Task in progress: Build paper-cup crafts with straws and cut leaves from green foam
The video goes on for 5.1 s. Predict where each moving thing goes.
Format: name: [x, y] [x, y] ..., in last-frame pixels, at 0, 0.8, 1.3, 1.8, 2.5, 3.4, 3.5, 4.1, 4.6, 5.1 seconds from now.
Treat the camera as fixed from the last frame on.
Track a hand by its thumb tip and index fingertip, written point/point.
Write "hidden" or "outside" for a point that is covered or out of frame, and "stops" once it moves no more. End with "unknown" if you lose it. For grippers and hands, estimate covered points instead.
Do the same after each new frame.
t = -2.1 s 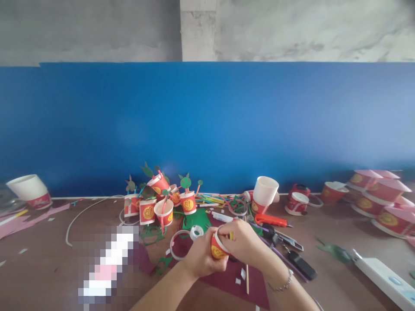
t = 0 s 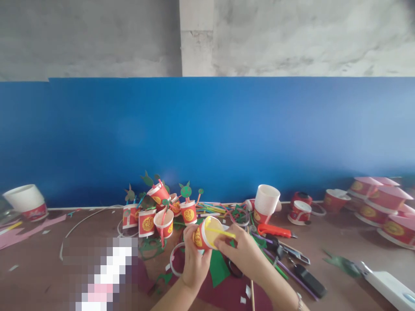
red paper cup with yellow emblem: [208, 234] [210, 239] [211, 240] [219, 246] stops
yellow straw: [221, 232] [223, 222] [214, 222] [222, 227] hidden hidden hidden hidden hidden hidden
yellow straw: hidden [224, 254] [219, 243] [229, 249] [225, 243] hidden hidden hidden hidden [228, 241]
left hand: [207, 241]/[199, 228] [208, 241]/[201, 227] [219, 251]/[209, 230] [222, 261]/[212, 233] [219, 261]/[215, 236] [220, 261]/[217, 236] [220, 261]/[218, 236] [218, 259]/[217, 234] [222, 259]/[215, 234] [222, 261]/[217, 235]
right hand: [218, 241]/[222, 252] [218, 231]/[217, 237] [215, 245]/[209, 245] [226, 219]/[218, 220] [225, 239]/[220, 247] [223, 235]/[220, 243] [224, 234]/[221, 244] [226, 236]/[219, 242] [225, 236]/[218, 241] [223, 233]/[214, 235]

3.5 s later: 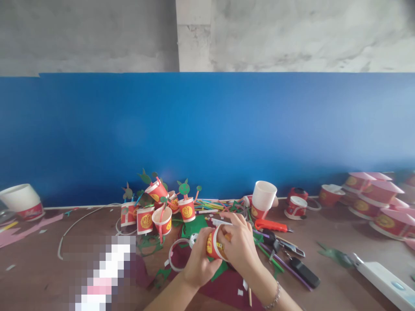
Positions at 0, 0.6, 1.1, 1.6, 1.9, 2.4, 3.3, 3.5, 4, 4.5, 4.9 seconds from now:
red paper cup with yellow emblem: [216, 244] [214, 243] [214, 243] [214, 243] [216, 238] [215, 239] [211, 236] stops
yellow straw: hidden hidden hidden hidden [216, 234] [212, 228] [221, 224] [222, 223] [209, 236] [211, 232] [214, 233]
yellow straw: hidden hidden hidden [226, 236] [225, 245] [219, 236] [212, 245] [215, 247] [215, 247] [217, 241] [209, 241]
left hand: [218, 255]/[216, 231] [217, 254]/[215, 229] [220, 253]/[213, 229] [220, 255]/[215, 230] [224, 255]/[217, 229] [223, 264]/[222, 245] [218, 246]/[207, 224] [219, 246]/[209, 227] [221, 251]/[213, 226] [221, 245]/[217, 230] [221, 249]/[220, 233]
right hand: [221, 229]/[219, 240] [224, 232]/[217, 237] [223, 231]/[216, 236] [221, 228]/[213, 231] [227, 215]/[224, 220] [220, 221]/[222, 231] [233, 208]/[228, 214] [221, 226]/[221, 232] [223, 227]/[213, 221] [231, 227]/[223, 236] [237, 225]/[227, 221]

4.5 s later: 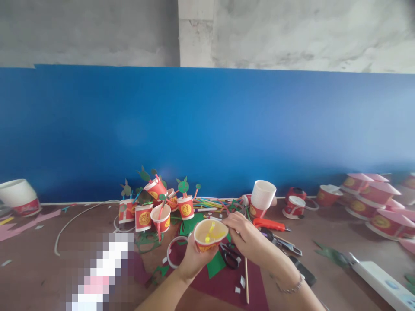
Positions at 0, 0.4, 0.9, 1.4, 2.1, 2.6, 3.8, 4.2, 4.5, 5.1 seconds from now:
red paper cup with yellow emblem: [210, 236] [210, 235] [213, 238] [212, 236] [216, 243] [212, 250] [213, 239] [213, 241] [213, 244] [212, 244]
yellow straw: [210, 231] [213, 231] [221, 240] [216, 233] hidden hidden hidden [251, 243] [256, 248] [222, 249]
left hand: [220, 243]/[215, 229] [219, 247]/[219, 231] [222, 255]/[216, 233] [220, 247]/[214, 228] [222, 255]/[218, 238] [230, 265]/[228, 240] [222, 255]/[217, 232] [225, 262]/[220, 235] [226, 265]/[221, 241] [226, 265]/[218, 239]
right hand: [230, 226]/[222, 234] [236, 223]/[226, 220] [215, 243]/[209, 248] [220, 234]/[216, 235] [219, 228]/[220, 228] [214, 250]/[207, 244] [216, 242]/[210, 251] [217, 246]/[215, 257] [216, 244]/[216, 258] [218, 250]/[210, 254]

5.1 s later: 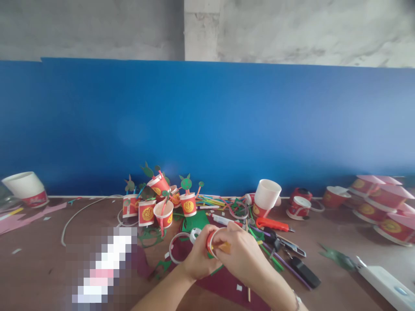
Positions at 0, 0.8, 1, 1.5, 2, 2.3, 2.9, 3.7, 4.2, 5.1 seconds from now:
red paper cup with yellow emblem: [214, 242] [215, 241] [215, 242] [214, 240] [215, 239] [215, 240] [214, 239] [214, 239] [209, 226] [210, 231]
yellow straw: [225, 247] [251, 239] [249, 238] [245, 236] [245, 235] [246, 235] [246, 238] [245, 238] [231, 228] [229, 257]
wooden stick: [250, 295] [250, 295] [250, 295] [250, 295] [250, 295] [250, 295] [250, 295] [250, 295] [250, 295] [229, 240]
left hand: [228, 263]/[220, 237] [221, 257]/[219, 235] [220, 255]/[219, 235] [217, 250]/[216, 229] [217, 248]/[216, 228] [217, 248]/[216, 231] [219, 246]/[217, 233] [217, 245]/[215, 235] [218, 237]/[208, 219] [207, 245]/[213, 223]
right hand: [220, 248]/[213, 251] [222, 250]/[215, 254] [223, 251]/[215, 251] [216, 251]/[214, 251] [217, 249]/[214, 251] [216, 250]/[214, 253] [216, 246]/[213, 251] [213, 243]/[210, 249] [242, 218]/[242, 226] [235, 242]/[243, 266]

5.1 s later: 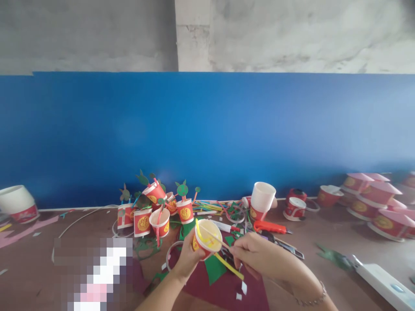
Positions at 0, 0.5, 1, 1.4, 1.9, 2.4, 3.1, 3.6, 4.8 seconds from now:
red paper cup with yellow emblem: [207, 238] [213, 244] [200, 230] [208, 235] [209, 244] [208, 239] [211, 244] stops
yellow straw: [227, 264] [237, 277] [222, 243] [231, 254] hidden hidden hidden hidden hidden
yellow straw: [199, 231] [207, 238] [198, 225] [206, 229] [209, 233] [213, 237] hidden hidden [220, 231]
wooden stick: [226, 246] [221, 243] [256, 243] [250, 271] hidden hidden hidden hidden hidden
left hand: [204, 253]/[210, 229] [214, 266]/[214, 236] [204, 239]/[202, 223] [213, 249]/[208, 229] [224, 259]/[214, 232] [221, 253]/[210, 230] [225, 260]/[212, 232] [224, 258]/[211, 232] [215, 249]/[208, 231]
right hand: [232, 248]/[241, 273] [229, 244]/[239, 268] [244, 237]/[253, 254] [237, 222]/[233, 229] [212, 233]/[206, 234] [217, 231]/[209, 237] [218, 244]/[213, 247] [212, 243]/[218, 238] [213, 240]/[214, 232]

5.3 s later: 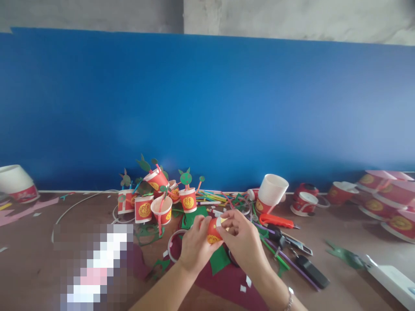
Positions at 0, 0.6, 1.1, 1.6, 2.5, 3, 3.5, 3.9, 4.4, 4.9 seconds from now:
red paper cup with yellow emblem: [215, 231] [216, 232] [217, 232] [216, 232] [215, 229] [214, 231] [219, 231] [214, 231] [212, 229] [208, 224]
yellow straw: hidden hidden hidden hidden hidden hidden [239, 235] [237, 234] [235, 233] [226, 225]
yellow straw: [226, 221] [228, 220] [226, 220] [224, 220] [223, 222] [212, 225] [202, 227] [198, 224] [197, 224] [189, 224]
left hand: [214, 236]/[212, 221] [215, 236]/[211, 221] [220, 239]/[213, 224] [219, 237]/[212, 223] [216, 235]/[211, 221] [211, 233]/[214, 220] [227, 241]/[215, 221] [227, 246]/[214, 219] [224, 240]/[213, 218] [217, 234]/[202, 214]
right hand: [221, 227]/[221, 221] [219, 228]/[222, 220] [217, 225]/[220, 217] [218, 224]/[223, 216] [220, 226]/[218, 217] [222, 227]/[215, 233] [232, 225]/[221, 213] [224, 223]/[220, 221] [225, 224]/[223, 226] [233, 216]/[230, 211]

